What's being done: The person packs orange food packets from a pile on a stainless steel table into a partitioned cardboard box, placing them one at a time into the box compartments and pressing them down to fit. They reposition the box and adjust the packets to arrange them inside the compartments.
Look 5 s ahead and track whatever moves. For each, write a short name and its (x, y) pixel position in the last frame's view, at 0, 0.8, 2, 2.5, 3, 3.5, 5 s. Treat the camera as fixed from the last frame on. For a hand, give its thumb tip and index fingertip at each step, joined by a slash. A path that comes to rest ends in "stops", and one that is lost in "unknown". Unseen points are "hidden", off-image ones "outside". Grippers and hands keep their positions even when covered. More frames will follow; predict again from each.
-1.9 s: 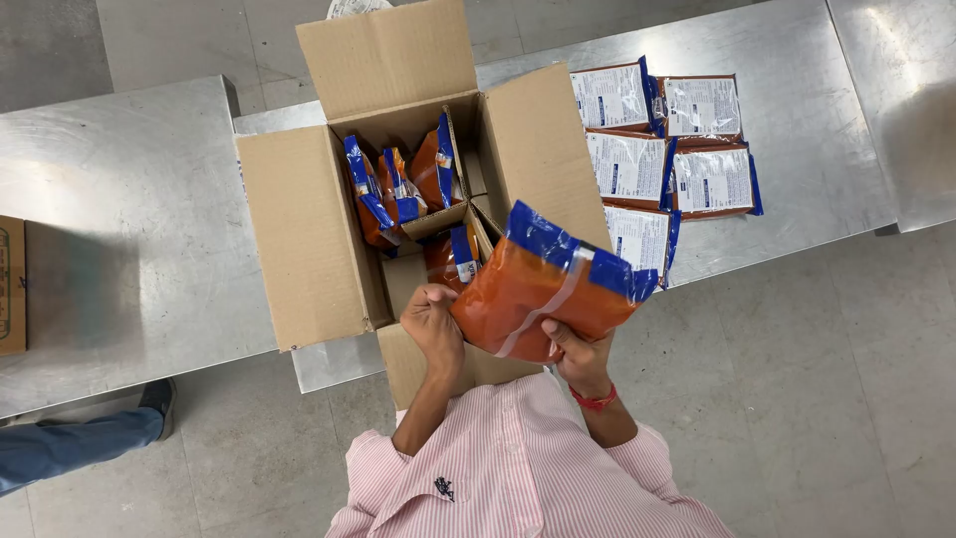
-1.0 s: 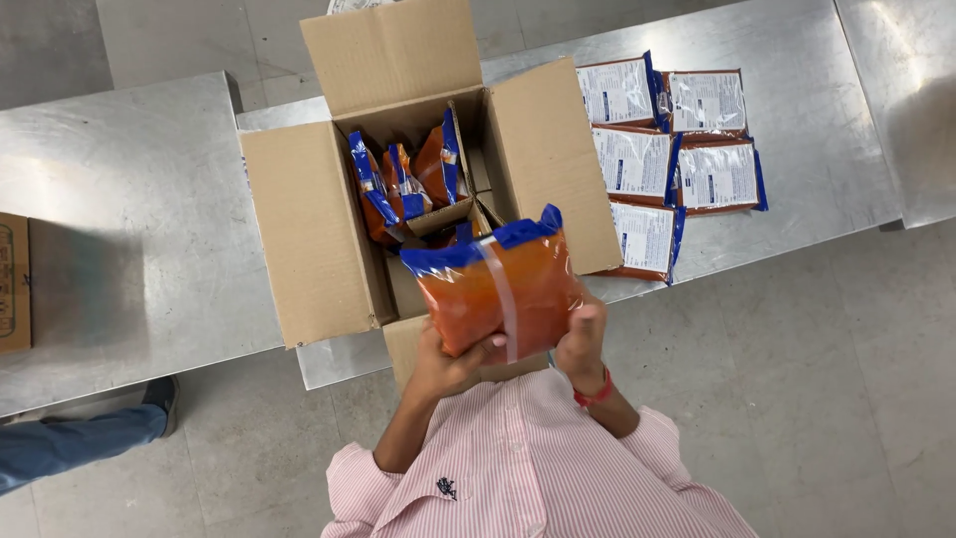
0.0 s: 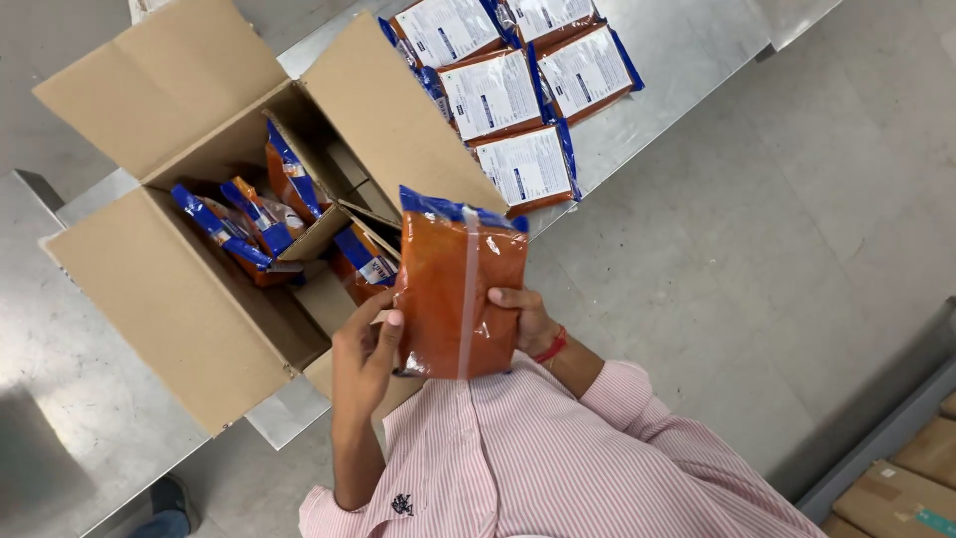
orange sauce packet with blue ends: (460, 288) (618, 87) (617, 61) (617, 65) (619, 50) stops
orange sauce packet with blue ends: (363, 259) (363, 259) (363, 259) (363, 259) (363, 259) (361, 236) (373, 266)
left hand: (398, 311)/(398, 289) (405, 231)/(401, 231) (401, 223)/(405, 237) (399, 225)/(406, 240) (415, 234)/(417, 235) (441, 267)/(435, 259) (393, 289)/(363, 269)
right hand: (493, 292)/(459, 265) (629, 84)/(633, 98) (591, 42)/(608, 9) (578, 88)/(590, 68) (499, 136)/(481, 152) (332, 245)/(350, 231) (311, 295)/(305, 294)

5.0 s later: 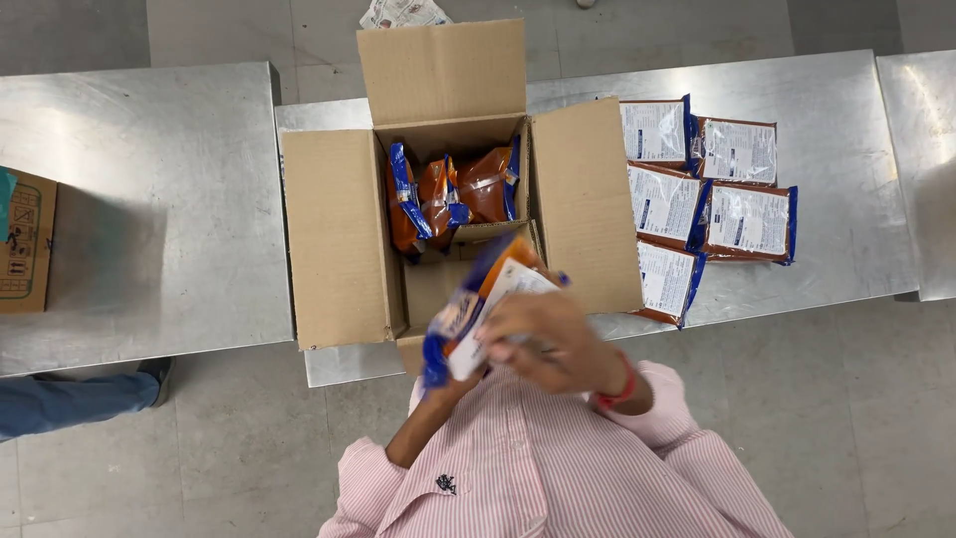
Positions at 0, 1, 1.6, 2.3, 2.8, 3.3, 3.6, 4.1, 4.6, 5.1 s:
orange sauce packet with blue ends: (485, 306) (535, 309) (603, 315) (780, 237) (670, 160) (649, 154) (653, 147) (652, 139) stops
left hand: (495, 335)/(478, 305) (521, 332)/(494, 298) (558, 375)/(548, 308) (601, 290)/(601, 279) (599, 302)/(581, 294) (602, 290)/(584, 282) (607, 293)/(598, 287) (520, 302)/(510, 293) (501, 319)/(494, 321) (515, 311)/(500, 309)
right hand: (502, 341)/(490, 334) (548, 326)/(549, 296) (617, 330)/(623, 304) (777, 244)/(817, 216) (675, 156)/(659, 132) (630, 167)/(634, 140) (631, 168)/(629, 143) (662, 136)/(640, 138) (475, 298)/(472, 289) (408, 228)/(411, 243)

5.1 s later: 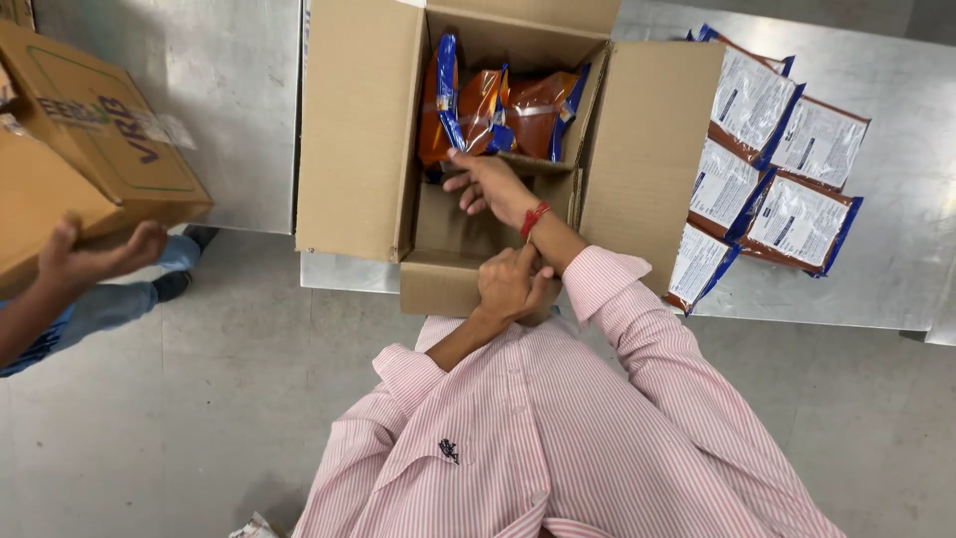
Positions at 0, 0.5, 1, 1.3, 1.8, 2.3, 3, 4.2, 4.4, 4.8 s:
orange sauce packet with blue ends: (442, 102) (458, 114) (551, 230) (579, 265) (577, 256) (568, 251) (568, 271) (659, 282) (647, 271) (689, 311)
left hand: (550, 269)/(533, 261) (521, 252)/(523, 260) (500, 234)/(493, 179) (538, 305)/(578, 256) (564, 274)/(557, 236) (553, 256)/(551, 238) (530, 235)/(535, 238) (555, 258)/(564, 250) (554, 235)/(558, 227) (503, 224)/(506, 212)
right hand: (456, 147)/(452, 162) (459, 154)/(461, 183) (587, 263)/(570, 246) (673, 261)/(660, 260) (672, 274)/(637, 234) (585, 282)/(604, 242) (647, 272)/(630, 272) (788, 297)/(765, 276) (773, 299)/(751, 275) (803, 347)/(776, 331)

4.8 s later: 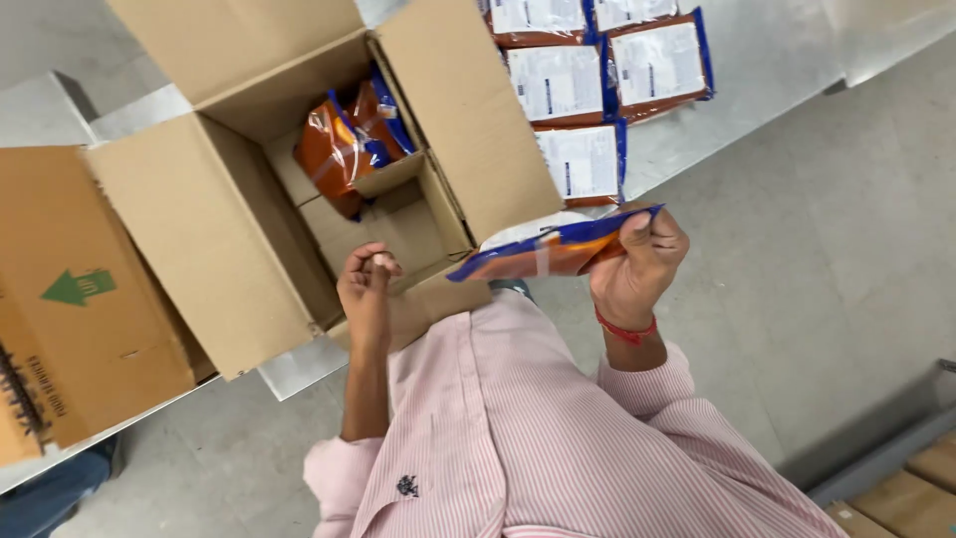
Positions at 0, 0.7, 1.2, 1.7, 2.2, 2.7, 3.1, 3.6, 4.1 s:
orange sauce packet with blue ends: (550, 248) (440, 285) (455, 300) (412, 256) (416, 284) (418, 247) (487, 229) (610, 92) (611, 46)
left hand: (384, 260)/(382, 247) (411, 263)/(415, 259) (335, 271)/(383, 250) (434, 287)/(398, 248) (435, 297)/(410, 265) (432, 268)/(412, 232) (480, 235)/(471, 234) (513, 214)/(500, 208) (525, 213)/(513, 200)
right hand: (646, 225)/(624, 221) (547, 288)/(523, 291) (518, 299)/(505, 295) (524, 253)/(489, 231) (584, 276)/(548, 257) (534, 288)/(542, 212) (550, 267)/(524, 216) (632, 116)/(640, 88) (622, 73)/(602, 63)

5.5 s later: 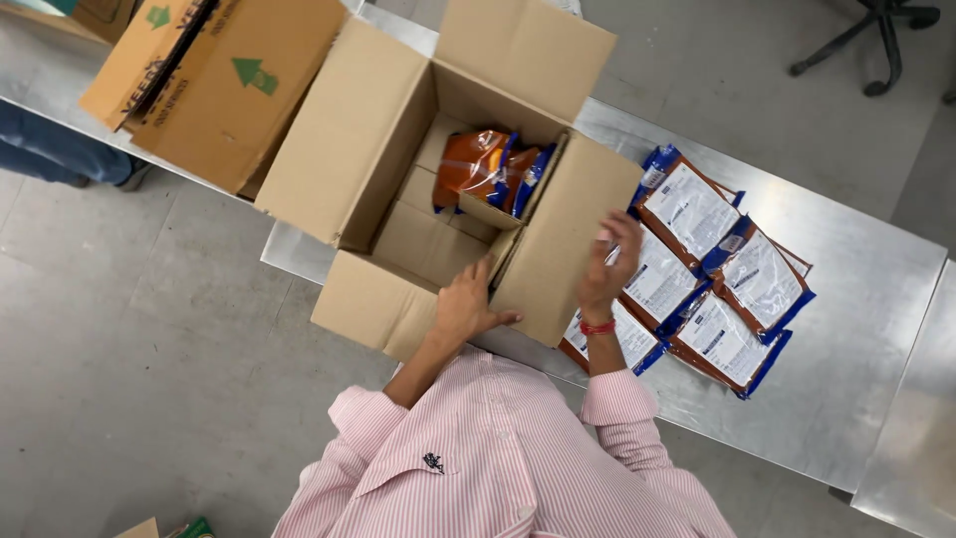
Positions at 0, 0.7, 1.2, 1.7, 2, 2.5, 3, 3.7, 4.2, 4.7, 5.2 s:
orange sauce packet with blue ends: (472, 166) (459, 168) (451, 173) (463, 214) (499, 233) (643, 328) (719, 320) (708, 281) stops
left hand: (520, 315)/(483, 249) (513, 322)/(490, 264) (518, 307)/(490, 264) (478, 239)/(433, 193) (494, 269)/(490, 237) (601, 336)/(580, 327) (591, 336)/(607, 302) (587, 336)/(607, 304) (550, 327)/(562, 305) (553, 330)/(560, 305) (570, 333)/(562, 318)
right hand: (606, 232)/(600, 222) (474, 183)/(512, 188) (482, 175)/(482, 169) (480, 218)/(507, 201) (564, 245)/(567, 209) (651, 348)/(670, 318) (734, 319)/(742, 291) (673, 257)/(696, 236) (691, 199)/(689, 192) (561, 181)/(549, 187) (563, 167)/(548, 168)

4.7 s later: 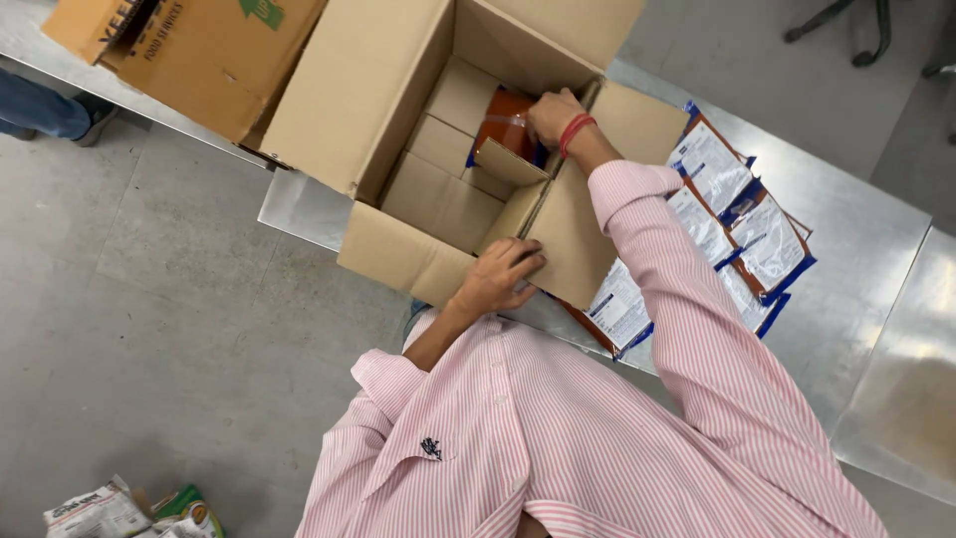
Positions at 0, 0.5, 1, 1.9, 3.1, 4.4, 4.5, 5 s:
orange sauce packet with blue ends: (511, 127) (526, 134) (532, 213) (594, 321) (610, 321) (627, 308) stops
left hand: (530, 285)/(539, 258) (548, 288)/(540, 272) (495, 262)/(453, 154) (614, 302)/(573, 327) (626, 335)/(624, 312) (485, 264)/(477, 244) (495, 267)/(489, 250) (503, 300)/(524, 263)
right hand: (548, 134)/(536, 140) (551, 113)/(536, 113) (614, 167)/(617, 164) (697, 329)/(661, 336) (651, 325)/(679, 316) (512, 168)/(532, 139) (523, 172)/(540, 145) (562, 194)/(564, 171)

